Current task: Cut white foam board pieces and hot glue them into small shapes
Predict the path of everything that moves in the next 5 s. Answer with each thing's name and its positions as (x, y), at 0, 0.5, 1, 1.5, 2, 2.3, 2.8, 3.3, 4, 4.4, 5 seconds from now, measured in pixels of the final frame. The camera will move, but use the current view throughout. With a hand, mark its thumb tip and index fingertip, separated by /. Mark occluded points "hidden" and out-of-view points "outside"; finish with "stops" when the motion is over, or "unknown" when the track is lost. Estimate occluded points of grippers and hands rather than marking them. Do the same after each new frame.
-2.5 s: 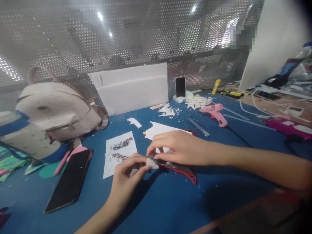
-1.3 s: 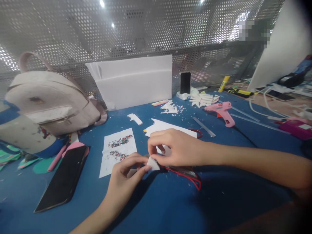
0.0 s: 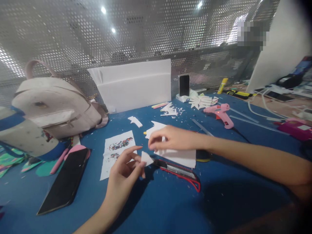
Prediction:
small white foam triangle: (147, 159) (146, 157) (144, 160) (148, 163) (161, 198) (160, 186) (157, 189) stops
light pink hot glue gun: (220, 112) (220, 112) (220, 112) (220, 112) (220, 112) (220, 112) (225, 105) (205, 122) (162, 160) (161, 160) (159, 163)
left hand: (144, 160)/(141, 149) (147, 164)/(141, 151) (149, 168)/(138, 155) (146, 167)/(145, 160) (158, 209)/(158, 205) (156, 199)/(157, 192) (150, 218)/(157, 199) (155, 213)/(158, 194) (151, 214)/(158, 195) (148, 215)/(158, 196) (148, 217)/(157, 198)
right hand: (153, 145)/(153, 147) (150, 151)/(151, 156) (152, 157)/(152, 159) (152, 157)/(152, 160) (213, 138)/(218, 145) (232, 119)/(236, 118) (225, 114)/(230, 119) unknown

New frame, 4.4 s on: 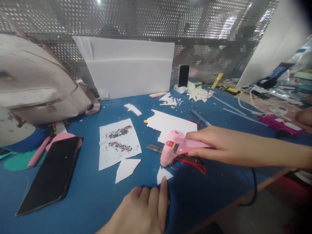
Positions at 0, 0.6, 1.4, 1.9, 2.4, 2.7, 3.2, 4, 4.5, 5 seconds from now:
small white foam triangle: (164, 175) (164, 174) (164, 175) (163, 174) (159, 160) (154, 156) (150, 153) (154, 160) stops
light pink hot glue gun: (178, 145) (177, 148) (174, 151) (177, 149) (194, 139) (212, 127) (208, 126) (206, 137) (203, 139) (201, 140)
left hand: (158, 200)/(167, 181) (157, 201)/(166, 183) (158, 200)/(166, 184) (163, 200)/(164, 196) (162, 160)/(163, 175) (157, 156)/(161, 168) (134, 162)/(144, 154) (131, 171)/(149, 162) stops
right hand: (189, 153)/(196, 156) (188, 155)/(198, 158) (186, 158)/(196, 159) (187, 155)/(195, 157) (199, 149)/(196, 145) (210, 138)/(210, 142) (211, 133)/(216, 147) (207, 147)/(215, 155) (205, 150)/(214, 155) (203, 150)/(212, 155)

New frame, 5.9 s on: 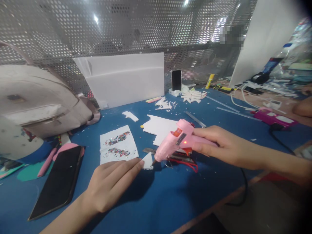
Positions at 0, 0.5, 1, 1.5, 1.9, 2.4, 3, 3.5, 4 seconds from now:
small white foam triangle: (148, 161) (148, 162) (146, 156) (145, 156) (144, 155) (145, 157) (145, 157) (145, 156) (141, 151)
light pink hot glue gun: (180, 138) (177, 141) (190, 116) (182, 129) (182, 132) (180, 139) (174, 140) (185, 124) (209, 97)
left hand: (128, 174)/(143, 163) (127, 174)/(142, 164) (141, 158)/(140, 161) (143, 155)/(137, 165) (127, 168)/(136, 162) (129, 171)/(140, 163) (130, 173)/(141, 164) (129, 171)/(139, 162) (135, 154)/(134, 155)
right hand: (191, 147)/(196, 152) (186, 150)/(193, 154) (199, 122)/(206, 136) (191, 139)/(189, 142) (191, 140)/(190, 145) (189, 149)/(186, 147) (183, 150)/(187, 150) (195, 132)/(188, 135) (215, 104)/(220, 119)

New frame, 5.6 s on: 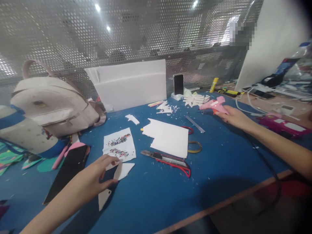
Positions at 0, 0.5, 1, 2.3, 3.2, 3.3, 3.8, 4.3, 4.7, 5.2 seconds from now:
larger angular white foam piece: (124, 170) (123, 173) (125, 179) (143, 177) (142, 173) (141, 174) (141, 172) (142, 172) stops
red utility knife: (168, 161) (168, 161) (168, 161) (176, 140) (175, 165) (177, 166) (182, 162) (181, 161) (167, 164) (171, 171)
left hand: (115, 177)/(120, 164) (113, 182)/(118, 168) (114, 182)/(125, 169) (140, 173)/(139, 167) (146, 185)/(137, 172) (148, 186)/(136, 173) (129, 171)/(134, 173) (140, 185)/(138, 171) (143, 190)/(149, 187) (142, 191)/(144, 187)
right hand: (215, 114)/(222, 116) (216, 118)/(222, 122) (220, 147)/(219, 142) (182, 137)/(167, 135) (156, 162)/(151, 160) (156, 162)/(152, 160) (159, 171)/(158, 168) (158, 167)/(156, 164) (152, 171)/(145, 158) (151, 174)/(145, 161)

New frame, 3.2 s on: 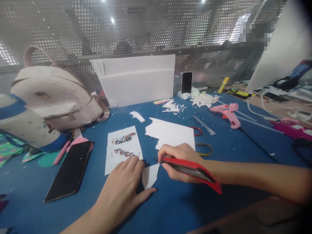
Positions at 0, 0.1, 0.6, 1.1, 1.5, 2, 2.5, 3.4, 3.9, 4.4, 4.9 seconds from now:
red utility knife: (189, 170) (192, 171) (204, 171) (202, 170) (182, 172) (186, 180) (198, 177) (198, 181) (197, 183) (193, 196) (194, 206)
left hand: (154, 188)/(144, 173) (156, 189)/(142, 174) (136, 172)/(141, 174) (147, 188)/(145, 172) (151, 194)/(158, 191) (151, 196)/(152, 190) (151, 193)/(148, 189) (143, 180)/(144, 184) (143, 180)/(146, 183) (145, 190)/(147, 182) (146, 191)/(149, 183)
right hand: (167, 165)/(161, 162) (167, 165)/(162, 162) (171, 175)/(169, 172) (169, 170)/(166, 166) (161, 174)/(154, 159) (161, 177)/(153, 162) (168, 172)/(161, 165) (171, 185)/(162, 176) (170, 189)/(162, 178) (170, 190)/(161, 186) (169, 194)/(161, 191)

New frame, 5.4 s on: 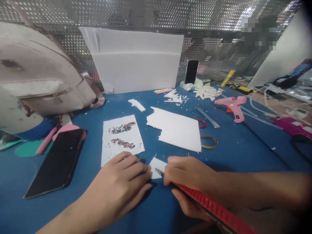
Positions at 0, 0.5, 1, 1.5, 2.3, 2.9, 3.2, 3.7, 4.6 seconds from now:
larger angular white foam piece: (157, 168) (158, 168) (159, 168) (159, 168) (159, 173) (158, 173) (158, 171) (162, 173) (162, 173)
red utility knife: (206, 203) (206, 213) (200, 216) (201, 226) (218, 192) (215, 190) (217, 190) (222, 184) (222, 195)
left hand: (149, 181)/(156, 178) (149, 179)/(153, 178) (149, 178)/(151, 179) (149, 180)/(151, 178) (146, 176)/(154, 175) (145, 175)/(155, 173) (144, 176)/(153, 175) (148, 178)/(158, 175) (149, 177)/(158, 176)
right hand: (178, 189)/(172, 191) (174, 194)/(175, 200) (178, 198)/(178, 205) (175, 209)/(182, 210) (182, 183)/(172, 186) (180, 181)/(171, 184) (180, 180)/(172, 182) (183, 179)/(175, 183) (182, 181)/(175, 186)

